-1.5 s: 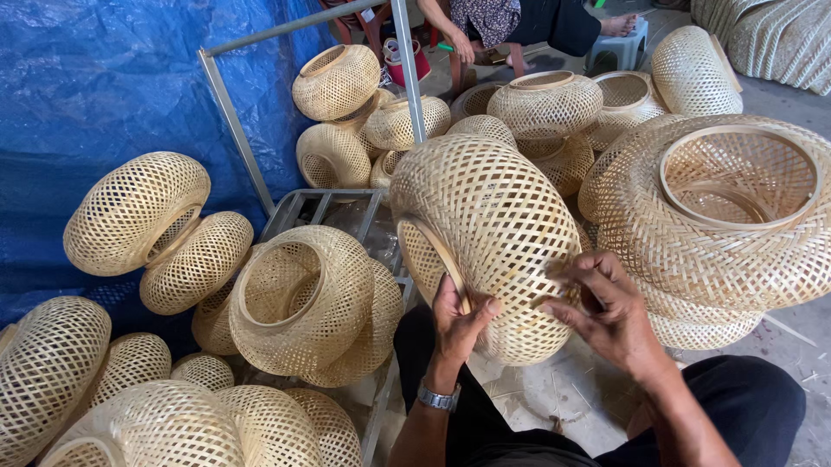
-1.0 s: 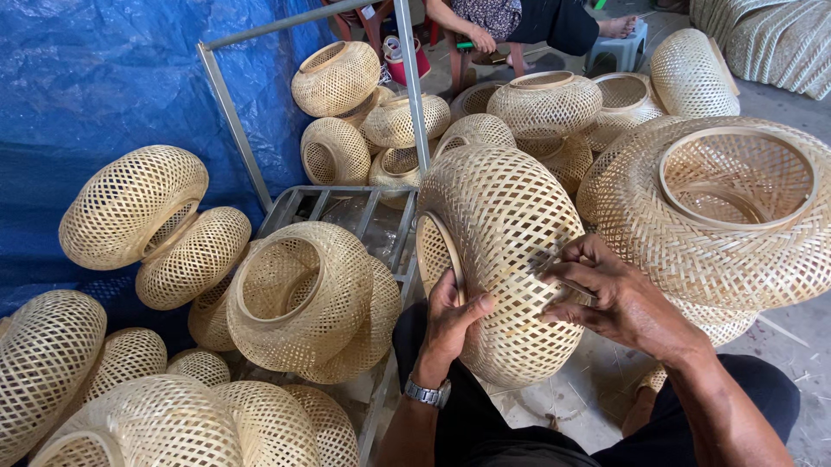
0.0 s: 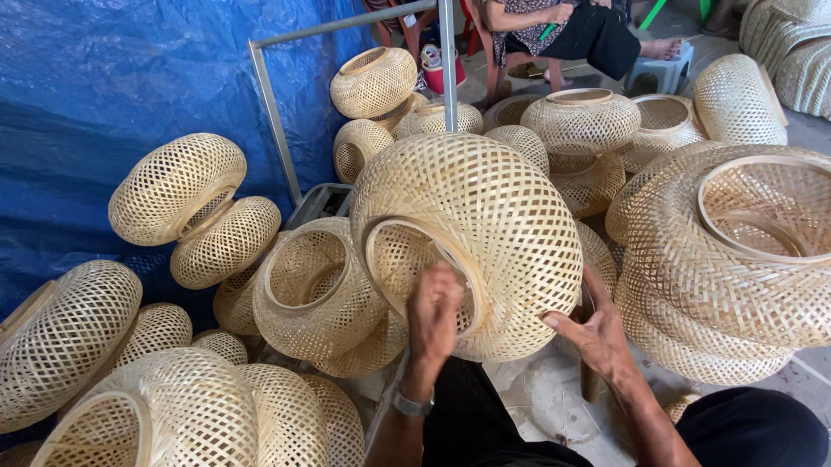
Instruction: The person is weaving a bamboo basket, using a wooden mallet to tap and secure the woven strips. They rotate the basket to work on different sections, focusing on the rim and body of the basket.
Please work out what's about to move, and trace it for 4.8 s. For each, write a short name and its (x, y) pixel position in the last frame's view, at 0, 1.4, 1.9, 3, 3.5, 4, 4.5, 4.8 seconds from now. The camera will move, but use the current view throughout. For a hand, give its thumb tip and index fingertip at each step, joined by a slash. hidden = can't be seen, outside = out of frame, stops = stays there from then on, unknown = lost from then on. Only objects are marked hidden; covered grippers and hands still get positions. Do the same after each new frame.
round woven bamboo basket: (467, 244) (482, 244) (487, 268) (485, 255) (485, 251) (481, 241) (485, 234) (476, 237)
knife with wooden handle: (588, 353) (628, 279) (653, 280) (641, 326) (607, 348) (591, 313) (589, 314) (607, 345)
left hand: (452, 280)/(451, 265) (513, 273)/(489, 236) (523, 295)/(506, 259) (487, 300)/(477, 266) (465, 242)/(445, 259) (500, 266)/(479, 252) (494, 270)/(476, 257) (471, 282)/(455, 259)
right hand: (544, 321)/(578, 263) (597, 277)/(584, 259) (583, 311)/(549, 268) (588, 286)/(597, 254) (551, 314)/(585, 253) (551, 304)/(555, 289) (550, 313)/(562, 294) (552, 315)/(577, 254)

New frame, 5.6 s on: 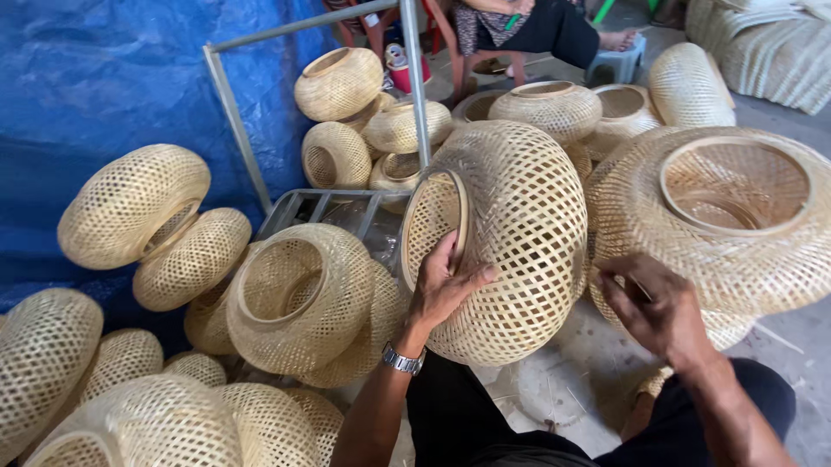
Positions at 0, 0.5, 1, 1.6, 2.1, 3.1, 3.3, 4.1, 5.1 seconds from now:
round woven bamboo basket: (496, 241) (530, 244) (523, 243) (506, 237) (509, 259) (496, 253) (497, 252) (515, 267) (515, 268)
knife with wooden handle: (639, 293) (631, 294) (627, 298) (642, 296) (603, 363) (581, 313) (580, 314) (614, 299) (618, 297)
left hand: (494, 272)/(480, 236) (531, 286)/(519, 239) (523, 299)/(506, 246) (496, 296)/(484, 246) (464, 259)/(466, 285) (489, 296)/(476, 275) (487, 297)/(473, 275) (479, 295)/(478, 288) (468, 296)/(473, 280)
right hand: (601, 285)/(599, 269) (596, 300)/(591, 273) (587, 307)/(577, 272) (594, 278)/(616, 227) (552, 336)/(579, 275) (541, 314)/(553, 294) (539, 314)/(550, 296) (549, 336)/(534, 280) (578, 298)/(574, 279)

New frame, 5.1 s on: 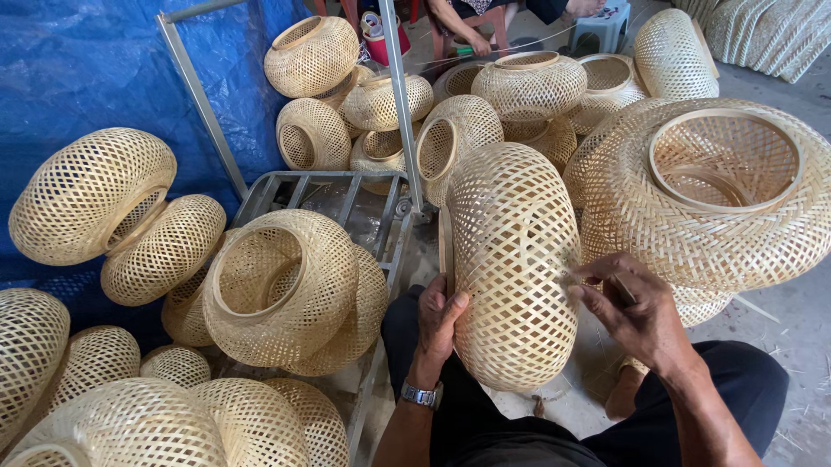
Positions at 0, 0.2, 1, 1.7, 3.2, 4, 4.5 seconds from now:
round woven bamboo basket: (512, 265) (513, 266) (521, 273) (520, 266) (496, 214) (499, 223) (512, 248)
knife with wooden handle: (622, 294) (619, 290) (604, 299) (647, 284) (599, 376) (618, 354) (617, 286)
left hand: (462, 295)/(467, 276) (462, 298)/(464, 275) (456, 291)/(468, 266) (465, 293)/(472, 271) (477, 244)/(457, 211) (472, 243)/(459, 215) (494, 242)/(490, 215)
right hand: (579, 296)/(575, 276) (579, 288)/(572, 268) (560, 332)/(556, 283) (586, 303)/(568, 270) (589, 331)/(572, 273) (573, 332)/(564, 287) (575, 319)/(557, 263)

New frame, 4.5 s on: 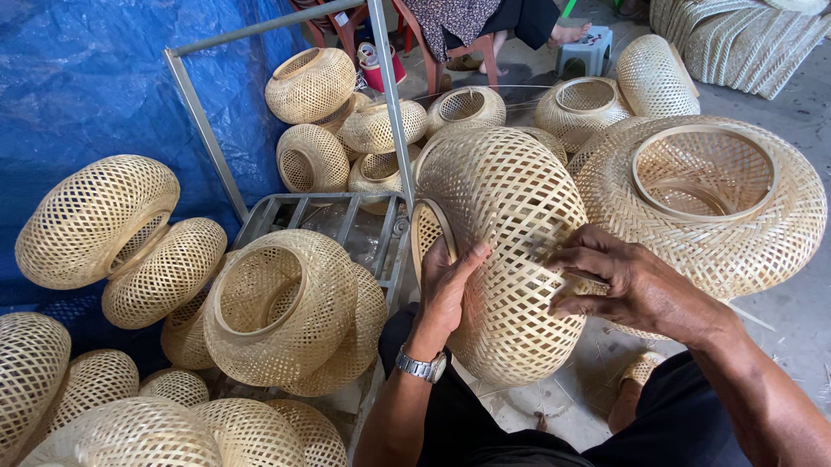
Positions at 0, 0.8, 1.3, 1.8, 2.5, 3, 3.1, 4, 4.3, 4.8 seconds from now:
round woven bamboo basket: (500, 253) (500, 254) (498, 244) (502, 242) (489, 240) (497, 246) (494, 244) (503, 249) (509, 260) (518, 262)
knife with wooden handle: (597, 285) (630, 287) (645, 276) (621, 344) (615, 332) (601, 305) (599, 303) (618, 301) (608, 293) (648, 297)
left hand: (483, 248)/(479, 223) (491, 241)/(488, 224) (471, 239)/(472, 224) (464, 241)/(466, 226) (470, 268)/(460, 236) (488, 290)/(472, 251) (488, 293)/(470, 250) (485, 293)/(475, 254) (497, 294)/(493, 256) (496, 294)/(497, 248)
right hand: (560, 318)/(542, 266) (550, 315)/(536, 278) (585, 275)/(590, 246) (565, 313)/(591, 265) (575, 307)/(586, 277) (568, 300)/(567, 270) (567, 301)/(567, 273) (576, 297)/(574, 277) (578, 305)/(560, 278) (585, 317)/(573, 284)

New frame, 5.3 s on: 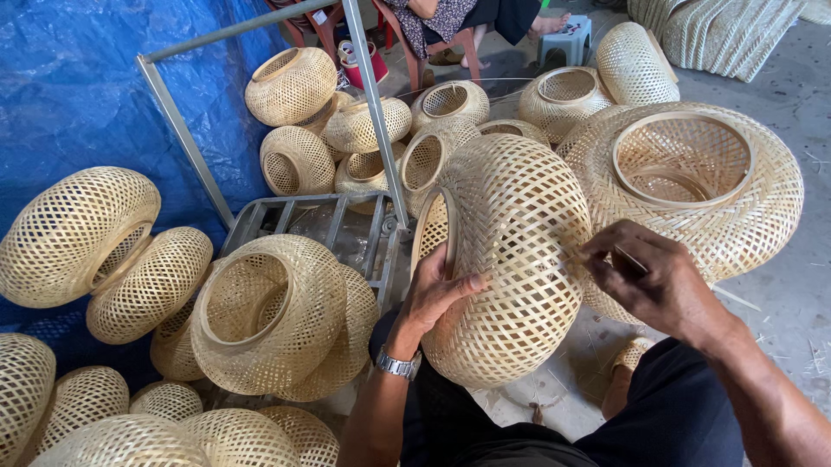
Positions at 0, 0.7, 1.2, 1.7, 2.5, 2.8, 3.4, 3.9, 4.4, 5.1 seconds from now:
round woven bamboo basket: (501, 258) (495, 249) (492, 243) (491, 242) (499, 241) (496, 241) (499, 242) (491, 248) (478, 248) (488, 262)
knife with wooden handle: (631, 263) (591, 297) (583, 303) (617, 302) (591, 304) (589, 303) (586, 305) (619, 286) (591, 300) (577, 285)
left hand: (477, 283)/(478, 243) (484, 278)/(475, 245) (482, 281)/(472, 244) (469, 279)/(462, 242) (475, 290)/(468, 244) (477, 288)/(468, 247) (478, 289)/(471, 249) (460, 273)/(460, 241) (462, 260)/(455, 229) (465, 253)/(467, 236)
right hand: (594, 271)/(581, 256) (555, 298)/(553, 277) (546, 306)/(550, 281) (574, 291)/(580, 278) (555, 303)/(558, 281) (555, 308)/(559, 282) (554, 307)/(558, 281) (581, 281)/(581, 266) (552, 305)/(546, 287) (542, 328)/(527, 262)

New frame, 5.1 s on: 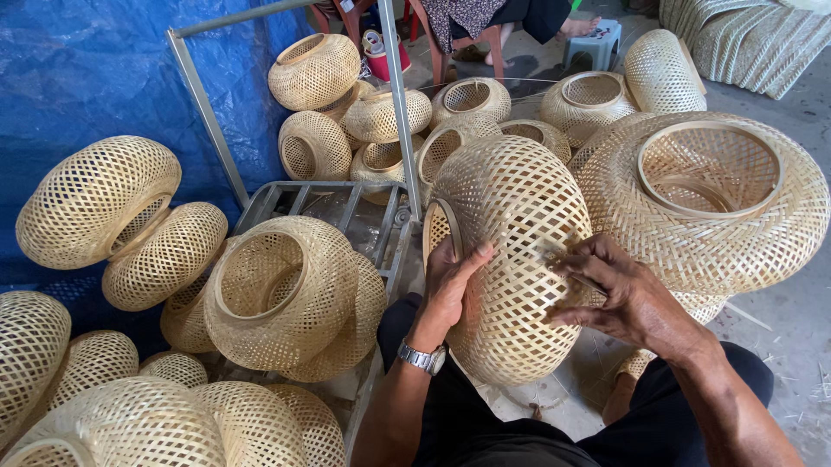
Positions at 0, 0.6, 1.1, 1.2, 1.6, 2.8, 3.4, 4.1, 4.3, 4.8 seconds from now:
round woven bamboo basket: (508, 258) (507, 249) (506, 241) (508, 240) (494, 239) (454, 235) (500, 220) (503, 222) (503, 219) (502, 230)
knife with wooden handle: (597, 287) (624, 283) (595, 304) (592, 304) (602, 304) (582, 316) (602, 305) (625, 299) (611, 291) (604, 277)
left hand: (486, 248)/(488, 231) (467, 243)/(474, 227) (472, 244)/(474, 228) (475, 247)/(476, 229) (470, 251)/(463, 230) (436, 238)/(429, 226) (482, 232)/(474, 223) (482, 239)/(473, 215) (488, 244)/(476, 218) (486, 252)/(482, 225)
right hand: (559, 328)/(548, 261) (572, 296)/(587, 267) (554, 308)/(555, 290) (549, 307)/(557, 285) (568, 287)/(577, 263) (538, 297)/(551, 269) (558, 296)/(574, 274) (586, 292)/(588, 275) (562, 286)/(565, 267) (558, 303)/(544, 266)

